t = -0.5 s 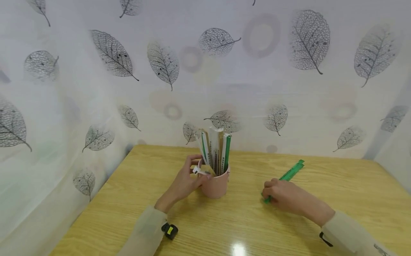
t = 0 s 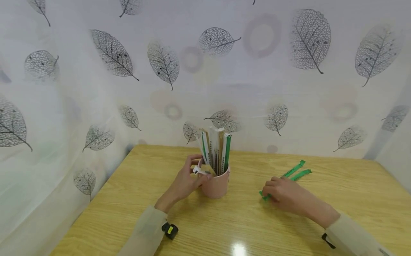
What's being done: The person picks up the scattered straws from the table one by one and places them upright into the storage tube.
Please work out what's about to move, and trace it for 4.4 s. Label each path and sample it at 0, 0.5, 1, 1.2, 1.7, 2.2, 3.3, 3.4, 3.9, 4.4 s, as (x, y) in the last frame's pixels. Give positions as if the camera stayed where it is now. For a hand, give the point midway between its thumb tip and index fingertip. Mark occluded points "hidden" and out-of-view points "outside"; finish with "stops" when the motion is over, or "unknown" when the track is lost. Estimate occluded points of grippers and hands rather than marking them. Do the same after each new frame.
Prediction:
green wrapped straw: (292, 181) (288, 180) (283, 180) (276, 172) (250, 149) (230, 139) (226, 160) stops
right hand: (269, 198) (265, 183) (272, 159) (270, 149) (252, 124) (234, 114) (228, 150) (228, 150) (238, 149) (259, 185)

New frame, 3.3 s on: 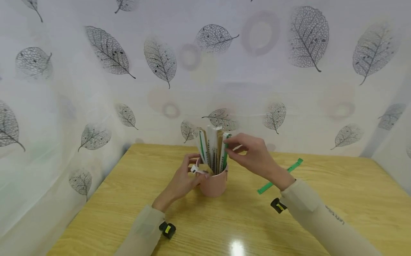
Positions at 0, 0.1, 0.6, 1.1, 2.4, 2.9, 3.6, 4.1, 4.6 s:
green wrapped straw: (280, 176) (280, 176) (280, 176) (280, 176) (294, 189) (287, 178) (273, 159) (250, 146) (228, 140)
right hand: (226, 149) (226, 149) (236, 148) (257, 184) (263, 185) (263, 176) (265, 138) (253, 122) (233, 117)

